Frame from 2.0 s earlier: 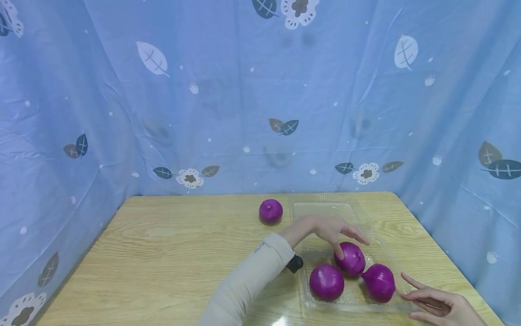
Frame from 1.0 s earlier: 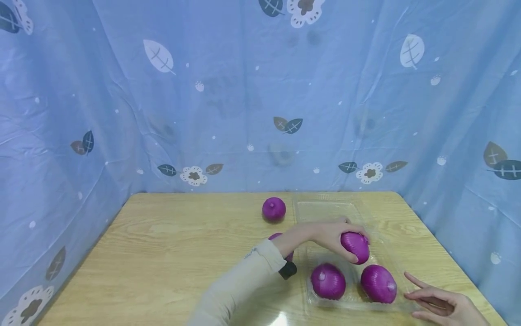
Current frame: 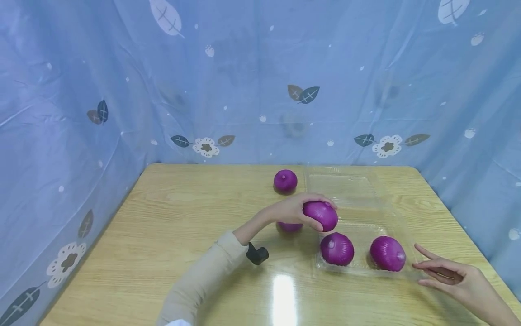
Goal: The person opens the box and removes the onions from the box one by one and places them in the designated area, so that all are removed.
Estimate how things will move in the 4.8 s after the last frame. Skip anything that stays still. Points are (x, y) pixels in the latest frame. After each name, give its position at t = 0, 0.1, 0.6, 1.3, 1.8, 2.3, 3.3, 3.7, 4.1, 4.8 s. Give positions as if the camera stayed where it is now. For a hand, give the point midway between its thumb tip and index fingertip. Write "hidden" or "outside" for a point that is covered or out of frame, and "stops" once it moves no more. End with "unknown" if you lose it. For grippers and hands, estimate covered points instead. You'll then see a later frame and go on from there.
purple onion: (320, 216) (317, 217) (282, 221) (256, 195) (258, 181) (258, 180) (254, 182) stops
left hand: (332, 221) (328, 223) (285, 230) (263, 199) (266, 182) (267, 181) (258, 182) (257, 182) (253, 167) (305, 204)

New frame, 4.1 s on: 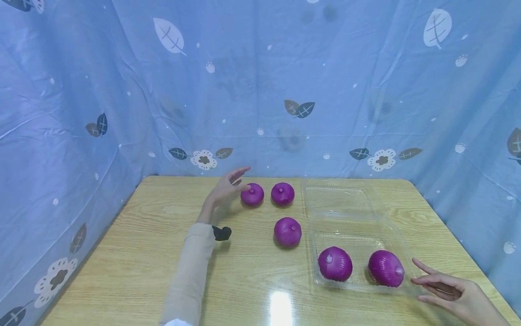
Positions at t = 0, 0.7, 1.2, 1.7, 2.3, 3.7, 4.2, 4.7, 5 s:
purple onion: (335, 264) (335, 264) (335, 264) (341, 265) (342, 264) (353, 253) (351, 254) (348, 249) (342, 250)
left hand: (251, 178) (303, 215) (345, 252) (364, 262) (363, 275) (367, 264) (367, 265) (363, 260) (354, 260)

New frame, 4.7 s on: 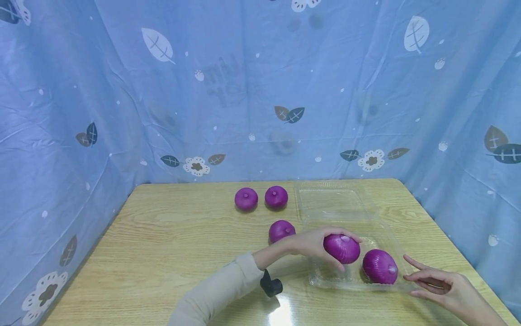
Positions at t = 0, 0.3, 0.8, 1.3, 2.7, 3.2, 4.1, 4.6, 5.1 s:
purple onion: (342, 248) (335, 250) (282, 228) (270, 238) (243, 240) (242, 233) stops
left hand: (356, 258) (347, 259) (290, 227) (273, 222) (245, 242) (244, 234) (248, 234) stops

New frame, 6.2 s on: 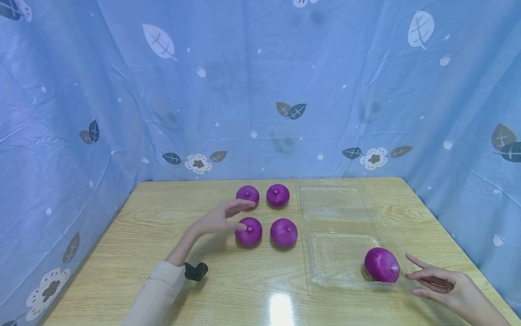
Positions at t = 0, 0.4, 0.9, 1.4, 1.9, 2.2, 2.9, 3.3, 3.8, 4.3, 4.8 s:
purple onion: (382, 265) (382, 265) (382, 265) (382, 265) (382, 266) (374, 265) (364, 255) (356, 244) (351, 254) (318, 274) (266, 261)
left hand: (252, 218) (279, 219) (322, 231) (360, 244) (380, 266) (382, 267) (373, 260) (366, 240) (367, 262) (330, 285) (275, 270)

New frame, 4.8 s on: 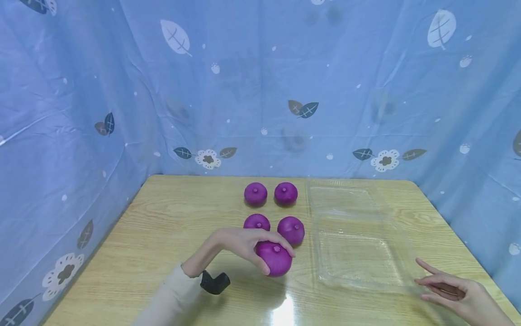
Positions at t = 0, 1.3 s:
purple onion: (274, 258) (221, 196)
left hand: (282, 267) (229, 196)

